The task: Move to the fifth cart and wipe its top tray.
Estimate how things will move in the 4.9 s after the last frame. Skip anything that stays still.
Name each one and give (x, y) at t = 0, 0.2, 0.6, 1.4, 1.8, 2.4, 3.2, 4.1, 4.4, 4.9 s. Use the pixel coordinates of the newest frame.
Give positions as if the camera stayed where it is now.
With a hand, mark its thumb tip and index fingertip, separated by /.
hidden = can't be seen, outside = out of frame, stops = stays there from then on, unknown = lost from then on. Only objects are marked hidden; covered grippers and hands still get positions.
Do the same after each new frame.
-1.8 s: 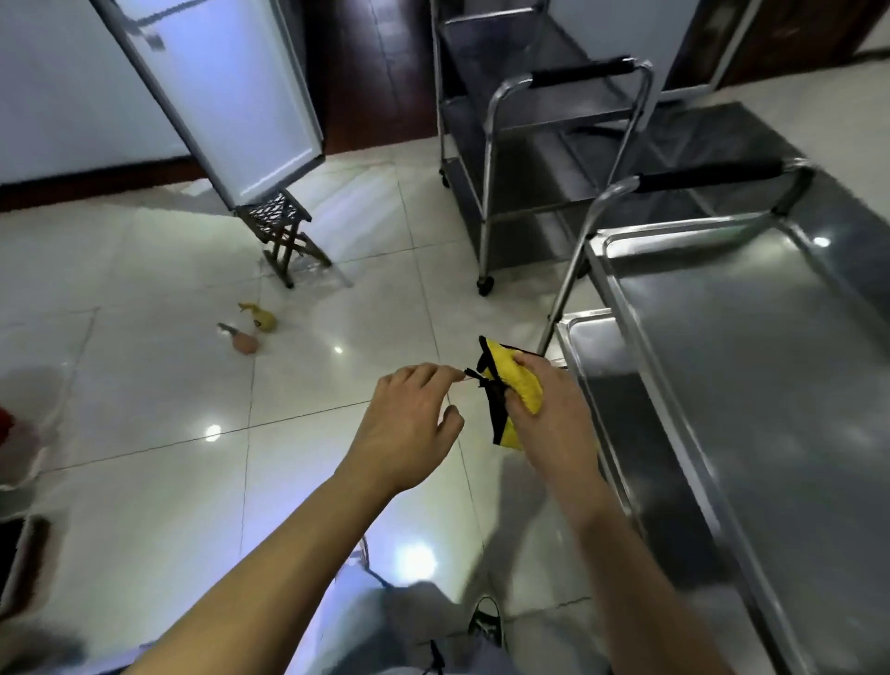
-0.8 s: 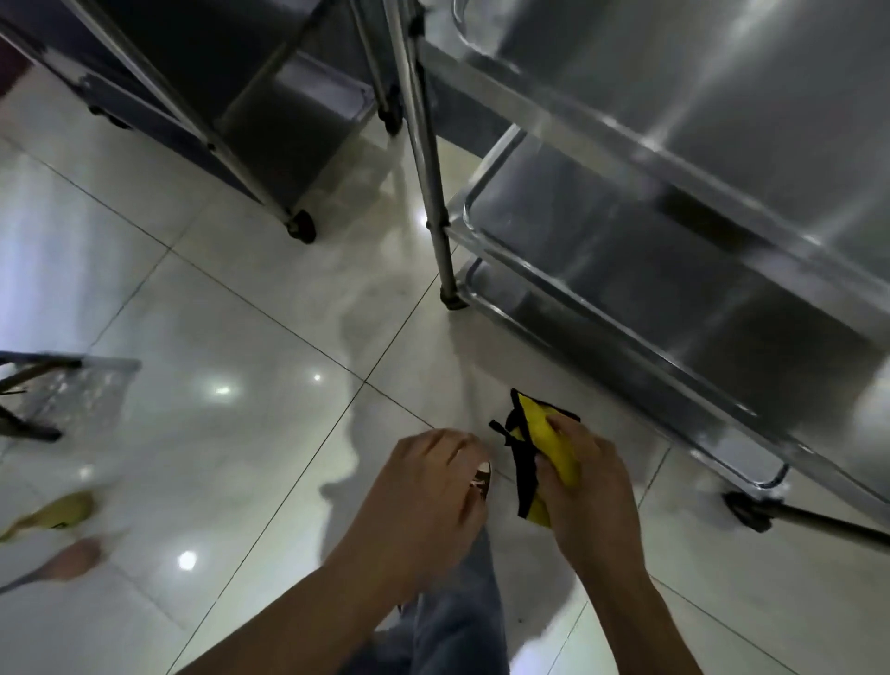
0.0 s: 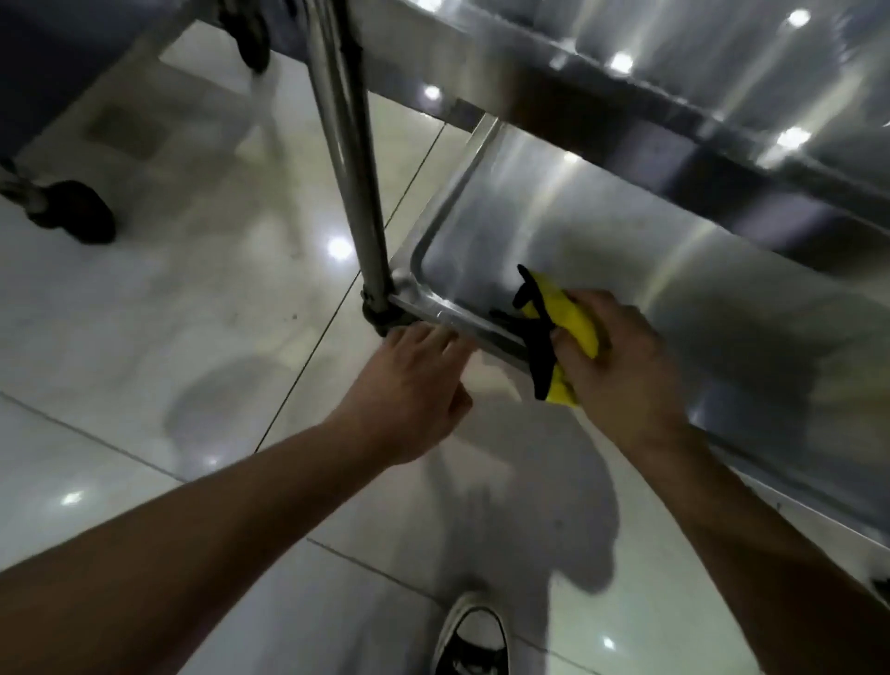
yellow cloth with black trim: (556, 334) (563, 272) (545, 179) (459, 241) (536, 247) (499, 307) (580, 349) (704, 297) (671, 298) (755, 380)
left hand: (458, 390)/(472, 344) (448, 342)/(457, 297) (432, 353)/(440, 309) (413, 366)/(406, 305) (425, 373)/(408, 309) (435, 374)/(408, 312) (440, 368)/(407, 310) (586, 400)/(572, 345) (588, 397)/(571, 343) (589, 396)/(565, 341)
right hand: (559, 335)/(569, 297) (567, 270)/(579, 239) (546, 179)/(566, 159) (447, 253)/(455, 217) (515, 256)/(534, 228) (488, 331)/(487, 295) (563, 365)/(574, 335) (698, 304)/(721, 287) (652, 300)/(673, 278) (722, 381)/(748, 363)

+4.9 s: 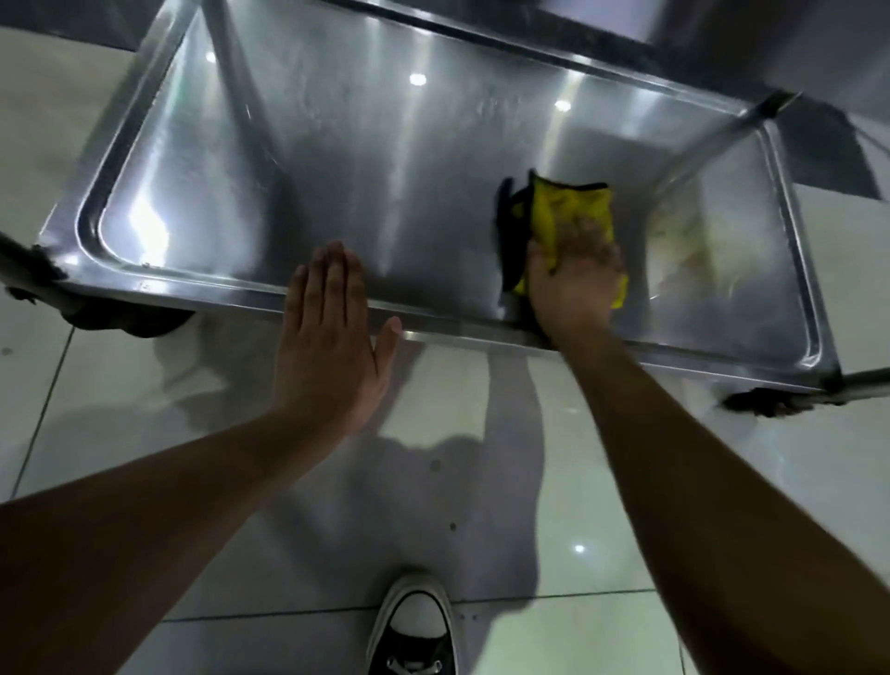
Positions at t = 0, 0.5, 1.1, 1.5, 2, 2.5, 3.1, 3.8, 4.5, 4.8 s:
yellow cloth with black trim: (563, 239) (540, 283) (785, 288) (590, 241) (635, 207) (786, 274) (662, 280) (816, 335) (734, 257) (649, 298)
left hand: (387, 312)/(341, 258) (515, 320)/(485, 259) (504, 322)/(487, 271) (501, 321)/(480, 271) (511, 321)/(486, 270) (511, 324)/(489, 270) (519, 325)/(498, 271) stops
right hand: (532, 251)/(554, 226) (516, 306)/(529, 262) (770, 269)/(788, 265) (567, 257)/(577, 232) (594, 221)/(610, 195) (766, 277)/(781, 269) (638, 286)/(657, 261) (799, 324)/(823, 323) (711, 250)/(737, 237) (642, 320)/(645, 284)

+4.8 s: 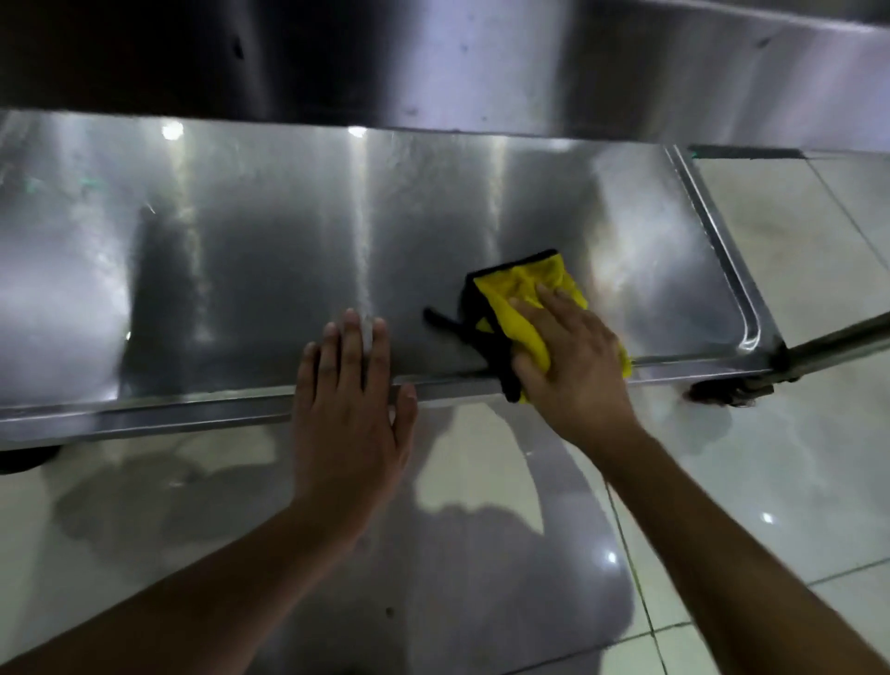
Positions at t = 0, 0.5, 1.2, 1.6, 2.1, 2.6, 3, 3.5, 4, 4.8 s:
yellow cloth with black trim: (535, 319) (431, 274) (490, 315) (288, 332) (250, 285) (159, 259) (57, 243) (143, 393) (433, 365) (676, 295)
left hand: (397, 379)/(368, 324) (399, 382)/(367, 326) (239, 441)/(239, 363) (136, 496)/(143, 398) (143, 496)/(143, 400) outside outside outside (400, 460)/(392, 381) (446, 461)/(440, 372)
right hand: (530, 345)/(532, 304) (419, 308)/(420, 263) (463, 334)/(483, 292) (265, 349)/(283, 299) (214, 313)/(244, 269) (117, 278)/(140, 231) (15, 270)/(39, 230) (111, 438)/(149, 378) (424, 409)/(438, 358) (632, 289)/(653, 285)

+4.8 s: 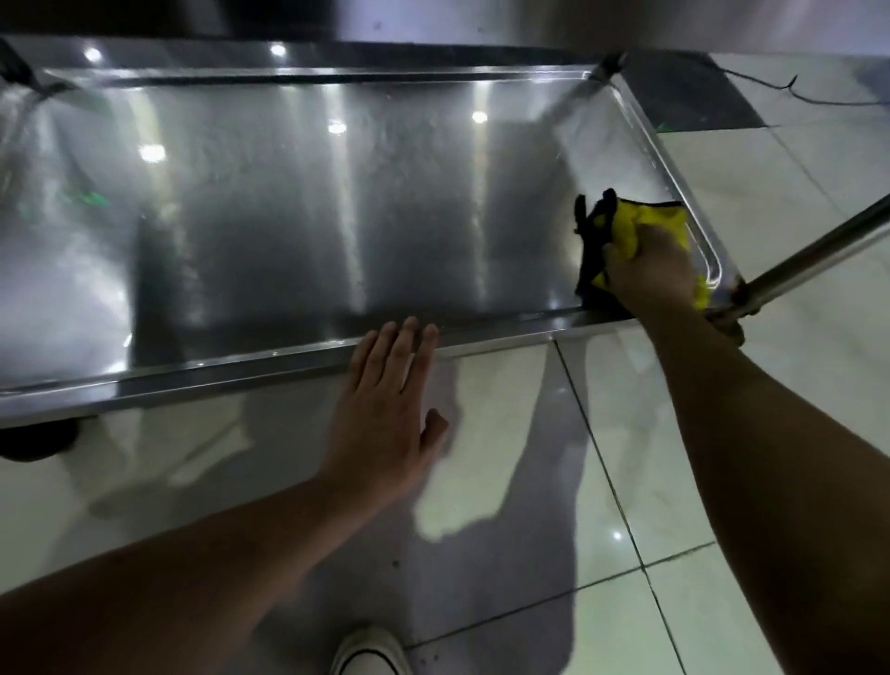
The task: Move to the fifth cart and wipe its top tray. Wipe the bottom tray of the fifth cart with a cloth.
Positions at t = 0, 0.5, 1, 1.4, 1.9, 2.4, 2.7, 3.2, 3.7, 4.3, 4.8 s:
yellow cloth with black trim: (642, 250) (452, 280) (280, 399) hidden hidden hidden hidden hidden hidden hidden hidden
left hand: (438, 411)/(427, 331) (371, 412)/(369, 335) outside/(137, 516) unknown
right hand: (601, 248)/(622, 245) (432, 298)/(446, 261) (274, 427)/(326, 345) unknown

